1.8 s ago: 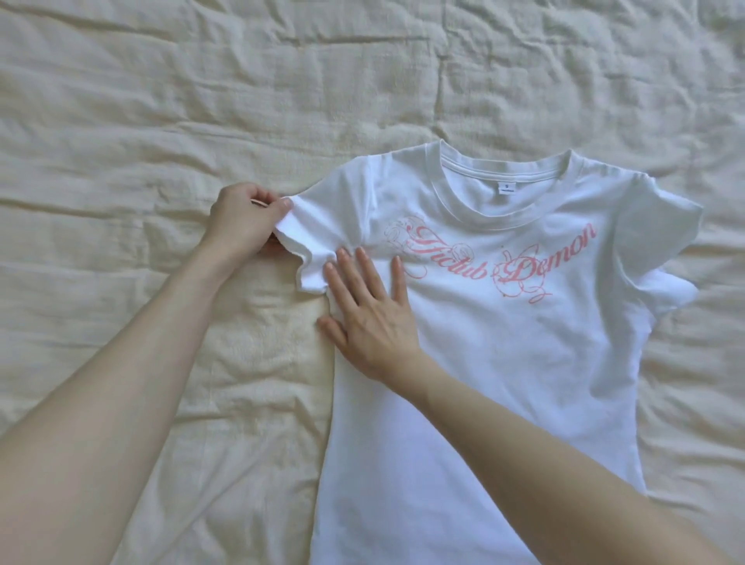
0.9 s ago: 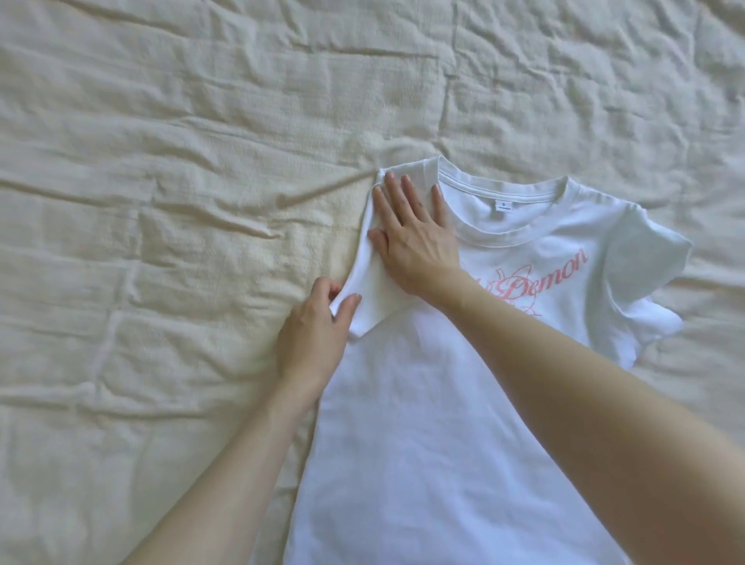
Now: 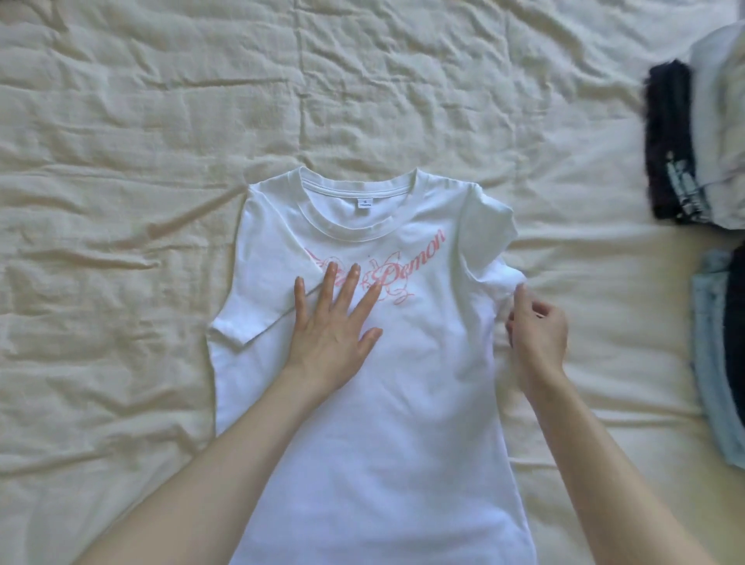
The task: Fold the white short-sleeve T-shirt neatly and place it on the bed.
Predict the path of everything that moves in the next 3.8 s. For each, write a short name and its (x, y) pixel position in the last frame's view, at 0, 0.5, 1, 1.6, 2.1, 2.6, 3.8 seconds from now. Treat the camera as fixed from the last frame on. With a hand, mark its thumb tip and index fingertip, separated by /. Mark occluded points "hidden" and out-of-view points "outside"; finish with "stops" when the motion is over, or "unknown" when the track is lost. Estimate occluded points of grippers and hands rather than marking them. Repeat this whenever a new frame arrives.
white short-sleeve T-shirt: (363, 373) (376, 365) (372, 372) (376, 360) (371, 362) stops
left hand: (376, 321)/(374, 272) (381, 321)/(382, 277) (385, 216)/(385, 238) (464, 203)/(460, 183) (449, 220)/(440, 211) (436, 258)/(452, 226) (319, 491)/(323, 439)
right hand: (519, 284)/(511, 304) (534, 292)/(534, 301) (436, 367)/(440, 341) (508, 296)/(471, 297) (469, 310)/(461, 285) (460, 346)/(458, 308) (470, 528)/(459, 489)

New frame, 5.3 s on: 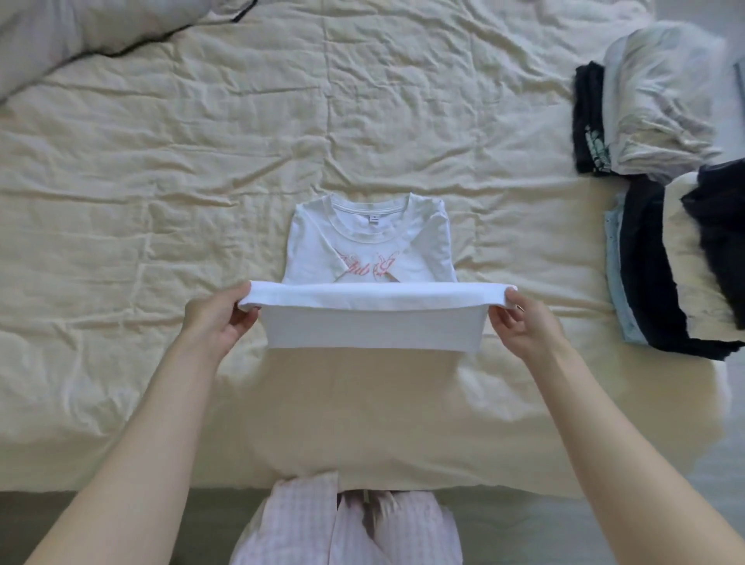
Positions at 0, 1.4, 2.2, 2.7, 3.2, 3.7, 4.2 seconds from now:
white short-sleeve T-shirt: (372, 291) (378, 254) (419, 248) (418, 252) (420, 254) (426, 290) (417, 290)
left hand: (251, 285)/(245, 288) (285, 297)/(283, 311) (454, 306)/(460, 287) (382, 332)/(400, 302) (372, 314)/(388, 300) (387, 272)/(391, 270) (408, 302)/(402, 271)
right hand: (500, 292)/(501, 293) (378, 312)/(376, 291) (490, 271)/(471, 279) (466, 296)/(466, 293) (463, 296)/(469, 301) (494, 279)/(490, 282) (435, 296)/(433, 268)

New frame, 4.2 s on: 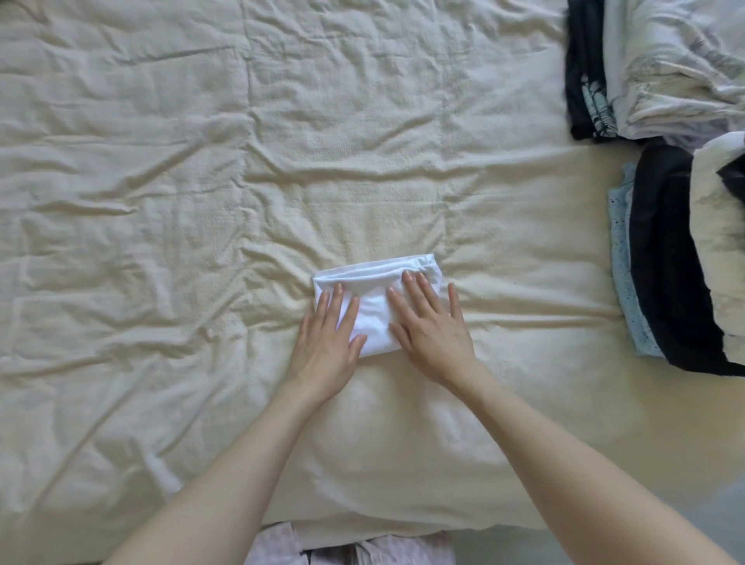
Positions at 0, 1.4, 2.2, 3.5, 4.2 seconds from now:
white short-sleeve T-shirt: (378, 303) outside outside outside outside
left hand: (360, 327)/(351, 287) outside outside outside outside/(741, 31)
right hand: (394, 317)/(392, 280) outside outside outside outside

